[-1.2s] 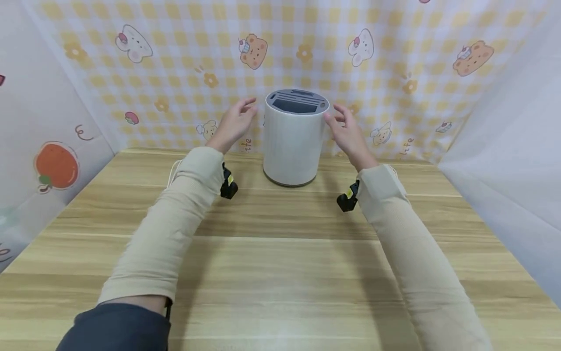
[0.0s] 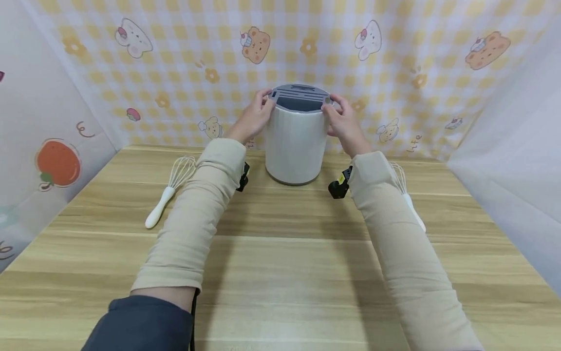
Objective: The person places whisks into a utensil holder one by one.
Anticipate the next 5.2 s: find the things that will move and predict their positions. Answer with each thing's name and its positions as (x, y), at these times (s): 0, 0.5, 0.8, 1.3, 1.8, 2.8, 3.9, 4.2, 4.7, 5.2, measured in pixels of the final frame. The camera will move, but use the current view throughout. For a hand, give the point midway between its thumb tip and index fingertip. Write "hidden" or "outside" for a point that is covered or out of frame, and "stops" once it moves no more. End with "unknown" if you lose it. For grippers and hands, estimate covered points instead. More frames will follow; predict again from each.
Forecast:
white utensil holder with gray top: (296, 135) (296, 134) (296, 135) (295, 135) (294, 137) (294, 148) (295, 157) (295, 159) (294, 164) (294, 168)
left hand: (268, 91) (268, 92) (267, 94) (267, 95) (266, 96) (265, 106) (262, 116) (263, 119) (262, 124) (261, 128)
right hand: (325, 97) (326, 97) (326, 97) (326, 99) (325, 100) (325, 109) (327, 118) (327, 121) (328, 125) (330, 131)

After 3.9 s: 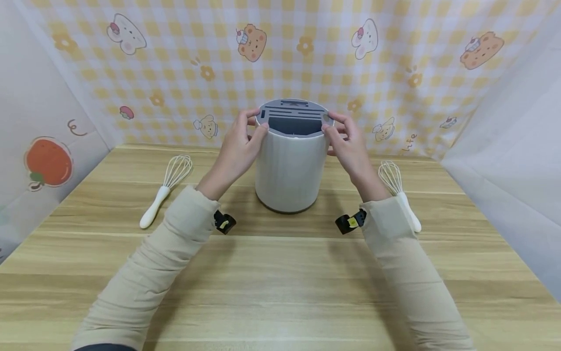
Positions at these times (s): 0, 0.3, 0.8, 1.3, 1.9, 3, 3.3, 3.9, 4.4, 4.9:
white utensil holder with gray top: (292, 156) (292, 158) (291, 163) (291, 167) (292, 173) stops
left hand: (259, 114) (260, 117) (259, 122) (258, 126) (256, 133) (252, 134) (226, 127) (170, 140) (162, 167) (162, 184)
right hand: (324, 117) (325, 119) (325, 124) (327, 129) (328, 134) stops

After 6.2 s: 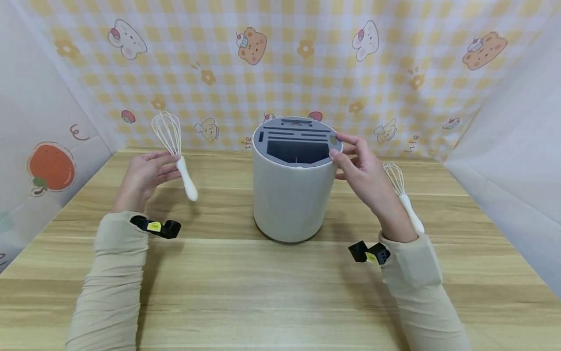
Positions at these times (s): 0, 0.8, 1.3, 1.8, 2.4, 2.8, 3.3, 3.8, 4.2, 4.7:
white whisk: (180, 160) (184, 127) (193, 120) (211, 120) (223, 120) (239, 125) (253, 129) (266, 136) (272, 143) (274, 150)
left hand: (173, 154) (174, 124) (186, 118) (202, 116) (210, 113) (226, 118) (241, 122) (257, 127) (266, 133) (260, 126)

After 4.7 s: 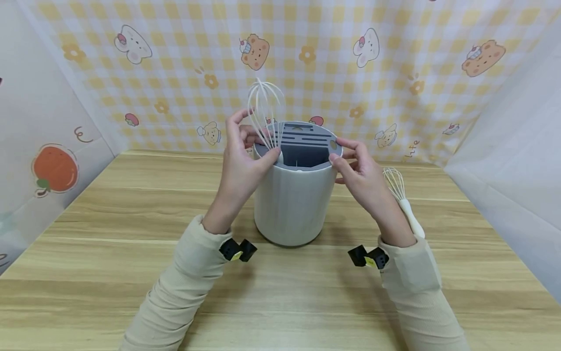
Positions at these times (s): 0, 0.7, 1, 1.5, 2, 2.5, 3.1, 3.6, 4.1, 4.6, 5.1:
white whisk: (276, 153) (278, 159) (282, 163) stops
left hand: (262, 129) (268, 120) (268, 128) (281, 131) (277, 131) (272, 136) (268, 128) (256, 128) (257, 132) stops
right hand: (330, 146) (330, 146) (330, 146) (330, 146) (331, 146) (330, 146) (331, 147) (331, 146) (331, 146) (355, 139) (412, 148)

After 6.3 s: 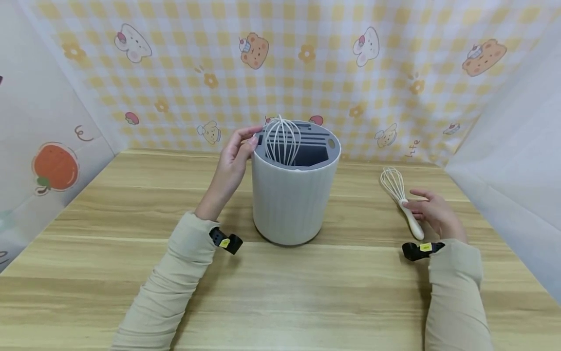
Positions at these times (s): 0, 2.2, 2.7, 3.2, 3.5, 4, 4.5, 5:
white whisk: (403, 202) (420, 163) (427, 146) (429, 134) (429, 128) (421, 122) (404, 127) (391, 130)
right hand: (405, 196) (421, 165) (428, 151) (431, 140) (431, 136) (422, 126) (404, 129) (394, 129)

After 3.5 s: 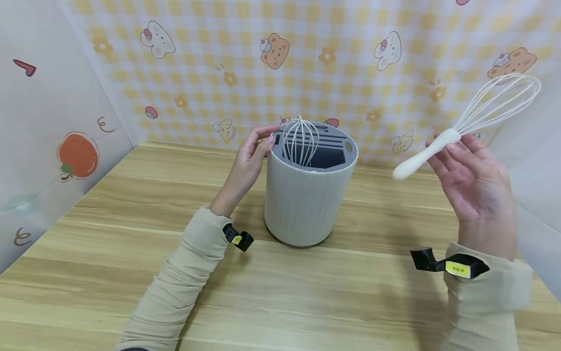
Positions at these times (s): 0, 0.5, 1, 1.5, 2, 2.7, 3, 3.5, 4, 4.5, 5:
white whisk: (456, 134) (449, 127) (433, 130) (418, 133) (394, 144) (378, 149) (369, 151) (361, 152) (353, 152) (352, 153) (338, 162)
right hand: (455, 142) (447, 131) (429, 134) (418, 134) (396, 139) (413, 135) (433, 128) (434, 131) (415, 125) (411, 122) (377, 128)

